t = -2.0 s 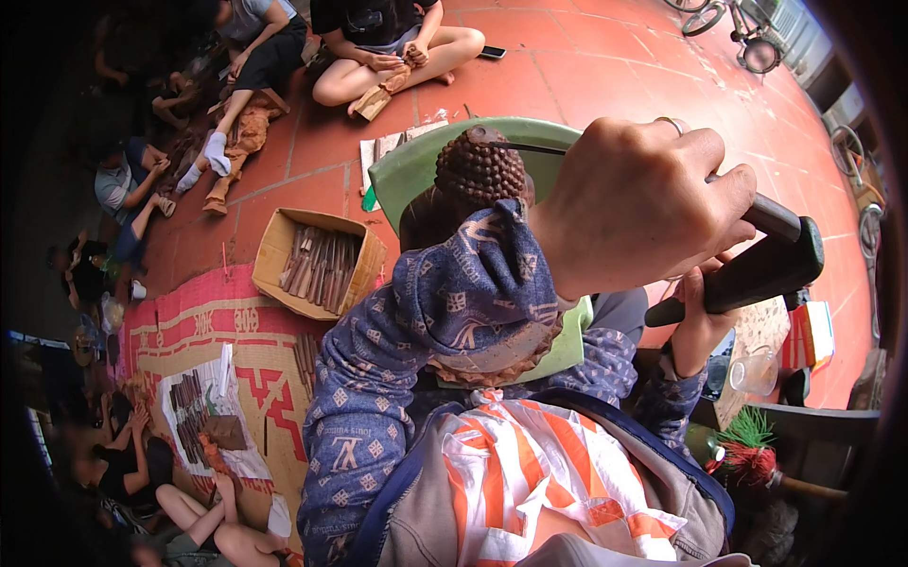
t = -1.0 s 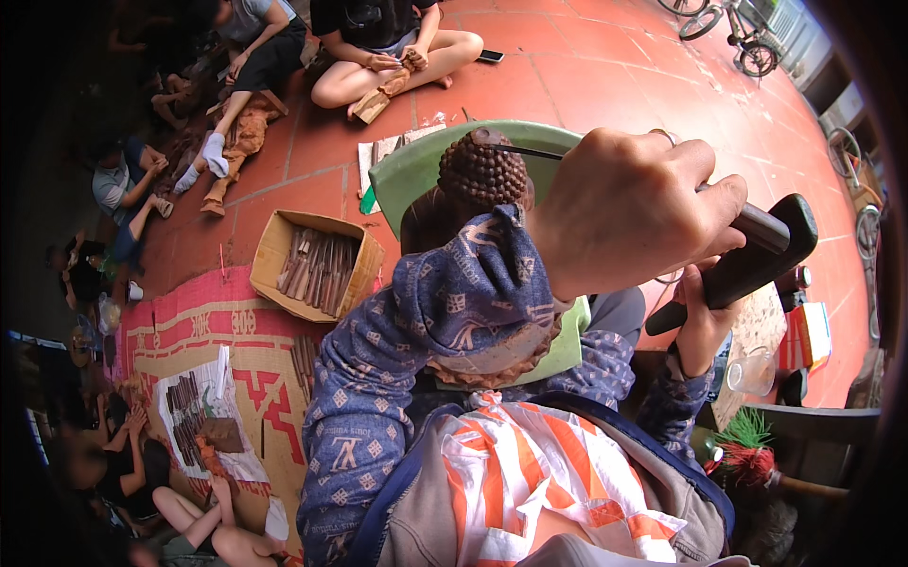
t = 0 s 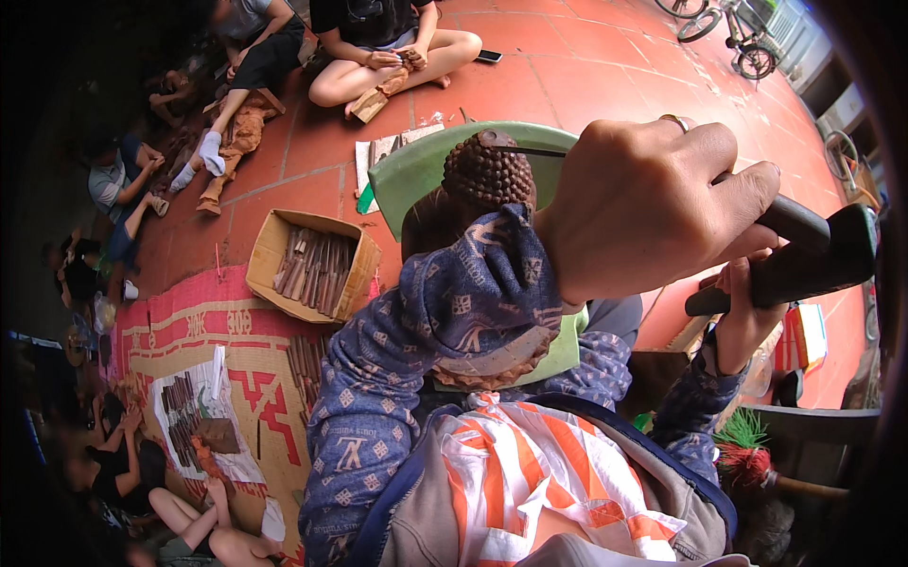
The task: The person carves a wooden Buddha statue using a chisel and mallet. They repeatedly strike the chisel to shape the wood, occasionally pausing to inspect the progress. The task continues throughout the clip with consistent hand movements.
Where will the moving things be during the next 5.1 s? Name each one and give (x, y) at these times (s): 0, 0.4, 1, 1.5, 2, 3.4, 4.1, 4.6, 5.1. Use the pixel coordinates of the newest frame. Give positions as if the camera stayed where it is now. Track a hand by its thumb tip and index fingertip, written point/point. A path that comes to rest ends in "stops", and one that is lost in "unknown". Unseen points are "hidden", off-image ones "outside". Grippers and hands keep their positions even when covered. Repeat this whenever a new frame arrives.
wood-handled chisel: (783, 217) (792, 200) (789, 123) (769, 290) (753, 335) (747, 337) (804, 247) (750, 301) (783, 264)
dark wooden mallet: (792, 275) (804, 268) (819, 228) (818, 271) (811, 346) (786, 332) (777, 323) (795, 324) (806, 317)
left hand: (739, 244)/(738, 190) (760, 234)/(756, 163) (757, 178)/(755, 105) (738, 314)/(731, 244) (715, 363)/(712, 282) (696, 334)/(697, 287) (785, 297)/(735, 221) (711, 321)/(688, 259) (746, 297)/(711, 231)
right hand: (733, 256)/(754, 232) (745, 251)/(768, 222) (766, 230)/(776, 219) (748, 265)/(777, 236) (743, 293)/(749, 267) (692, 298)/(728, 271) (711, 290)/(737, 260) (720, 289)/(737, 260) (731, 270)/(759, 247)

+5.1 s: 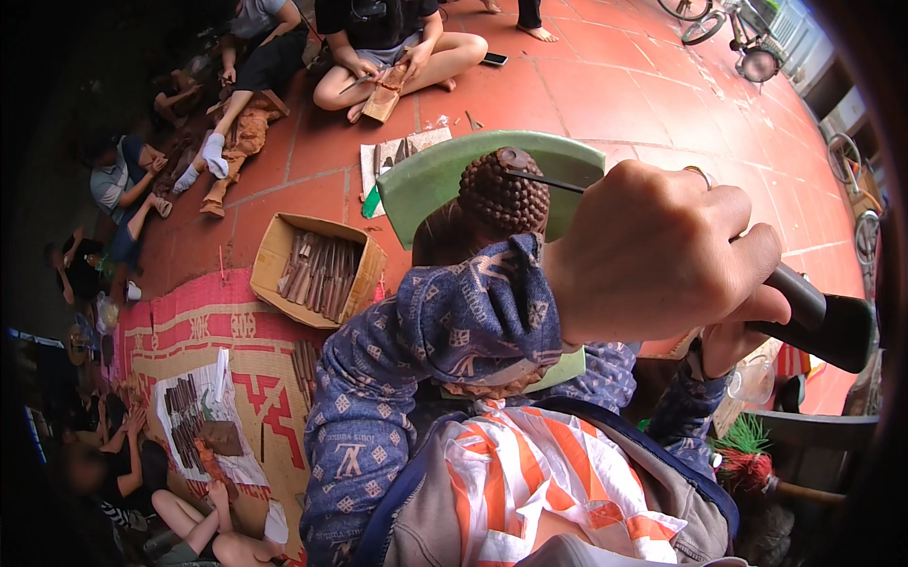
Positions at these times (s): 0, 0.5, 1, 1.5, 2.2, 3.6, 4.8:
wood-handled chisel: (790, 288) (804, 245) (840, 272) (395, 255) (412, 267) (430, 300) (752, 300)
dark wooden mallet: (809, 332) (803, 294) (861, 244) (619, 301) (584, 300) (640, 268) (779, 299)
wooden Buddha statue: (480, 235) (480, 235) (480, 235) (480, 235) (499, 294) (487, 236) (487, 236)
left hand: (753, 319)/(722, 254) (777, 274)/(734, 214) (791, 283)/(778, 218) (438, 270)/(420, 201) (454, 263)/(426, 227) (469, 345)/(421, 263) (711, 319)/(702, 267)
right hand: (738, 285)/(764, 262) (740, 267)/(773, 242) (788, 242)/(799, 226) (591, 334)/(595, 316) (552, 327)/(573, 310) (614, 283)/(620, 279) (685, 291)/(707, 273)

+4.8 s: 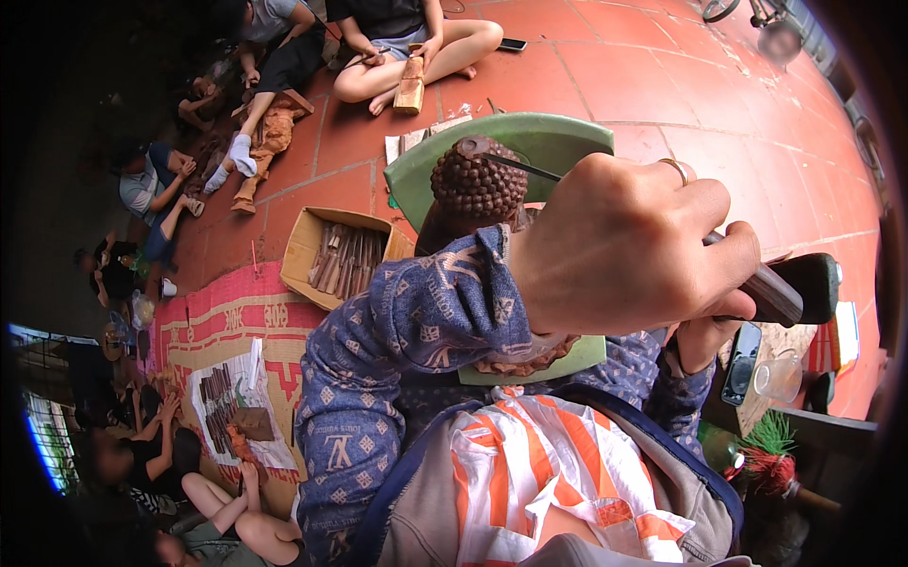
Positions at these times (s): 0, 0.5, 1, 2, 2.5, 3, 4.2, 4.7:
wood-handled chisel: (762, 286) (747, 252) (754, 239) (759, 286) (748, 253) (765, 288) (772, 175) (785, 125)
dark wooden mallet: (803, 288) (740, 288) (750, 283) (784, 259) (745, 285) (792, 257) (773, 237) (801, 206)
left hand: (716, 308)/(702, 248) (705, 273)/(688, 229) (713, 257)/(696, 213) (706, 299)/(700, 249) (702, 271)/(712, 214) (713, 286)/(707, 248) (733, 206)/(704, 155) (754, 167)/(718, 114)
right hand: (701, 276)/(726, 257) (683, 271)/(695, 253) (693, 267)/(702, 258) (694, 283)/(712, 254) (686, 275)/(701, 251) (700, 278)/(721, 258) (724, 237)/(731, 238) (755, 216)/(764, 209)

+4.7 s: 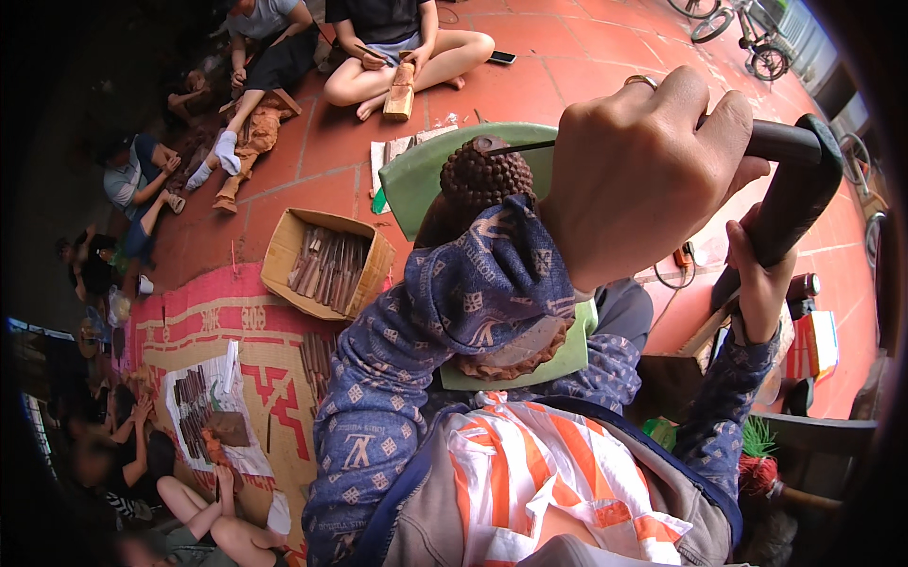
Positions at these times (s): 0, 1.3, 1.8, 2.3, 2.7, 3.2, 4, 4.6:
wood-handled chisel: (769, 140) (761, 256) (760, 246) (775, 269) (766, 295) (763, 269) (764, 234) (755, 251)
dark wooden mallet: (780, 215) (772, 289) (754, 294) (786, 321) (814, 346) (764, 305) (756, 290) (741, 299)
left hand: (740, 177)/(711, 129) (723, 274)/(703, 220) (725, 267)/(702, 215) (735, 289)/(717, 222) (718, 315)/(713, 245) (716, 288)/(709, 235) (719, 255)/(705, 208) (708, 267)/(697, 218)
right hand: (736, 225)/(745, 219) (720, 281)/(725, 269) (697, 278)/(706, 270) (726, 295)/(742, 279) (729, 297)/(761, 279) (712, 289)/(731, 272) (704, 276)/(715, 274) (691, 279)/(706, 268)

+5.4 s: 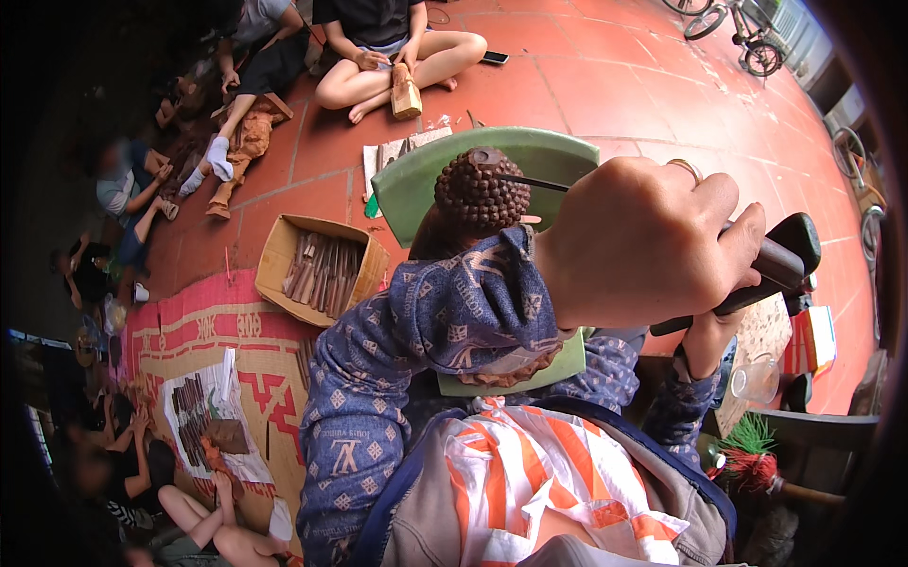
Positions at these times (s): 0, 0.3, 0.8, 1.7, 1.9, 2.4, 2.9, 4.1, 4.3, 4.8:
wood-handled chisel: (770, 259) (770, 250) (771, 220) (779, 113) (772, 79) (806, 144) (776, 40) (734, 340) (739, 354) (749, 334)
dark wooden mallet: (745, 293) (741, 292) (769, 265) (812, 203) (816, 178) (821, 203) (823, 183) (793, 349) (801, 352) (799, 361)
left hand: (722, 274)/(719, 225) (727, 270)/(719, 217) (726, 245)/(715, 193) (764, 148)/(725, 85) (757, 122)/(724, 53) (784, 180)/(743, 136) (774, 74)/(706, 55) (695, 355)/(686, 290) (710, 370)/(696, 297) (708, 344)/(702, 276)
right hand: (696, 283)/(715, 261) (695, 280)/(708, 263) (717, 256)/(726, 250) (754, 211)/(762, 202) (766, 197)/(773, 191) (767, 211)/(774, 202) (765, 194)/(772, 186) (724, 307)/(741, 288) (736, 314)/(742, 291) (730, 289)/(751, 295)

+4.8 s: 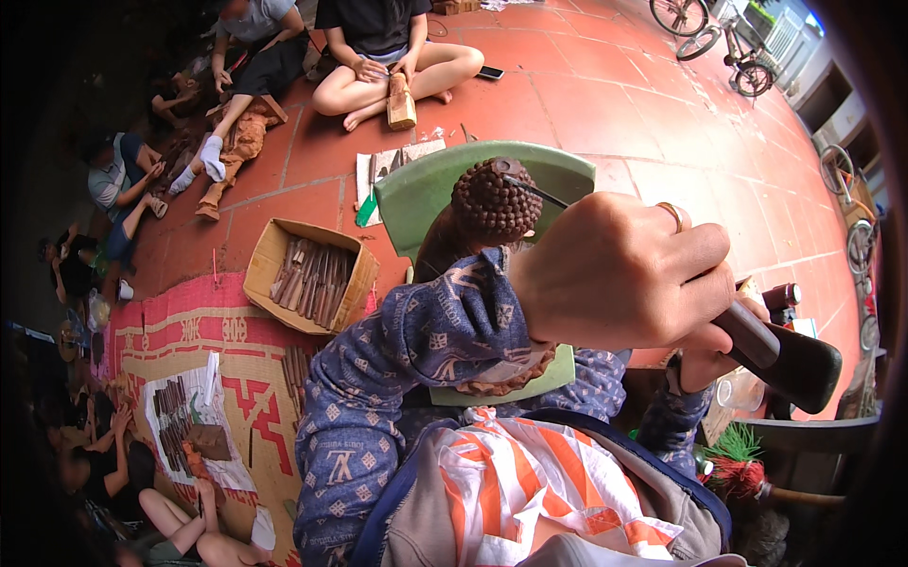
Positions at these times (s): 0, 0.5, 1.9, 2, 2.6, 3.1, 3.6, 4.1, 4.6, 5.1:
wood-handled chisel: (743, 330) (739, 342) (816, 296) (810, 292) (786, 229) (814, 158) (813, 164) (710, 366) (422, 184) (405, 215)
dark wooden mallet: (787, 361) (782, 358) (858, 283) (855, 272) (813, 270) (836, 218) (843, 220) (793, 266) (576, 317) (572, 324)
wooden Buddha statue: (475, 242) (475, 242) (475, 242) (475, 242) (475, 242) (475, 242) (475, 242) (475, 242) (495, 291) (501, 296)
left hand: (705, 342)/(700, 278) (699, 344)/(688, 288) (758, 299)/(766, 242) (765, 306)/(753, 244) (763, 249)/(721, 209) (804, 200)/(743, 154) (806, 214)/(747, 160) (662, 363)/(680, 296) (466, 252)/(493, 139) (497, 248)/(496, 165)
right hand: (720, 296)/(740, 302) (723, 324)/(733, 300) (788, 299)/(820, 243) (777, 294)/(807, 251) (759, 259)/(775, 249) (774, 224)/(784, 218) (787, 222)/(796, 212) (728, 271)/(740, 269) (551, 337)/(557, 326) (542, 350)/(548, 338)

